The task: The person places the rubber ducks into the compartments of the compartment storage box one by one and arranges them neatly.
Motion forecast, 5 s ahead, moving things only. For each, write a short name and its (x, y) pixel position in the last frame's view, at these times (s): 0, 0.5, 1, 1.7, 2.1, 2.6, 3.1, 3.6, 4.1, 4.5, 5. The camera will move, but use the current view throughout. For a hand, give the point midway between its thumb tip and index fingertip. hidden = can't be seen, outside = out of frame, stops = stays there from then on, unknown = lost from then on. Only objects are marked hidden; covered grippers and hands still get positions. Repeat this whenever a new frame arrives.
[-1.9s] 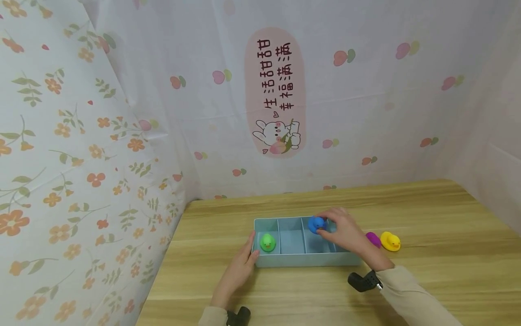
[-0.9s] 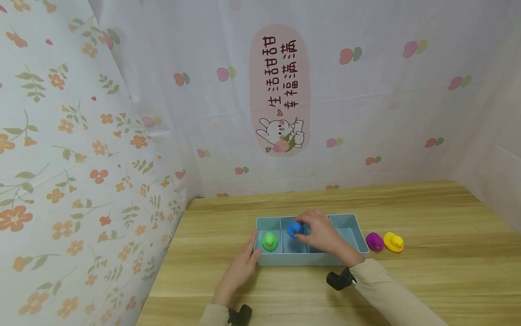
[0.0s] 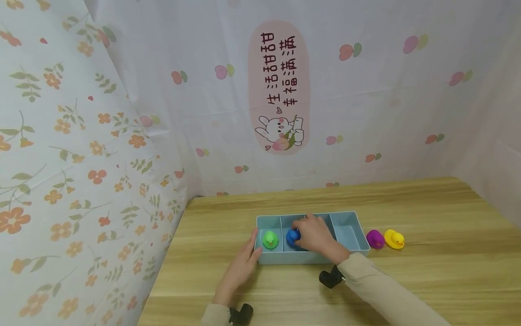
right hand: (297, 238) (297, 240) (298, 241) (299, 233) (307, 229) (323, 229) (337, 230) (352, 229) (372, 229) (386, 234) (394, 239)

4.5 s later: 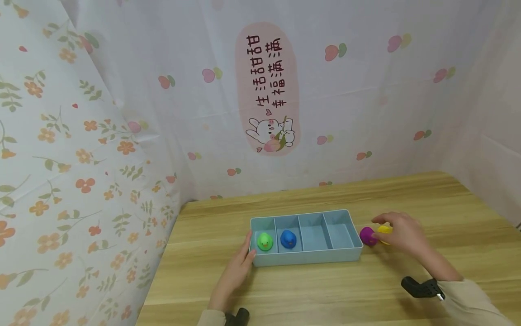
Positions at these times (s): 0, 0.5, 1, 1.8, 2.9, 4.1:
yellow rubber duck: (385, 233) (385, 233) (388, 234) (388, 234) (393, 227) (377, 218)
right hand: (377, 230) (385, 234) (389, 237) (389, 237) (395, 228) (380, 220)

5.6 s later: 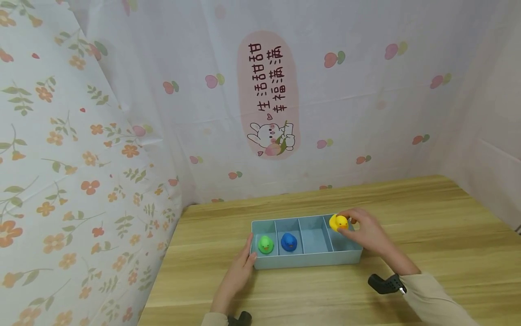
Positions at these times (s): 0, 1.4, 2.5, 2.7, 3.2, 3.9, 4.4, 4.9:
yellow rubber duck: (339, 223) (313, 231) (311, 238) stops
right hand: (342, 225) (315, 232) (314, 241) (314, 241) (313, 243) (317, 234) (325, 227) (341, 223)

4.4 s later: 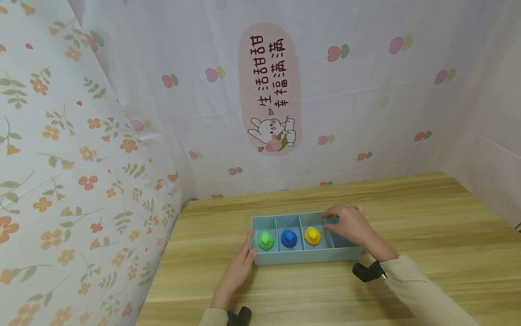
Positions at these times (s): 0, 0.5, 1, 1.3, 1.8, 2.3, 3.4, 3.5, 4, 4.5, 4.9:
purple rubber duck: (369, 237) (369, 237) (369, 237) (369, 237) (369, 237) (369, 236) (371, 235) (371, 234) (371, 226) (369, 217) (362, 214)
right hand: (326, 224) (342, 220) (359, 220) (367, 224) (370, 233) (369, 238) (373, 236) (373, 236) (374, 228) (373, 220) (365, 217)

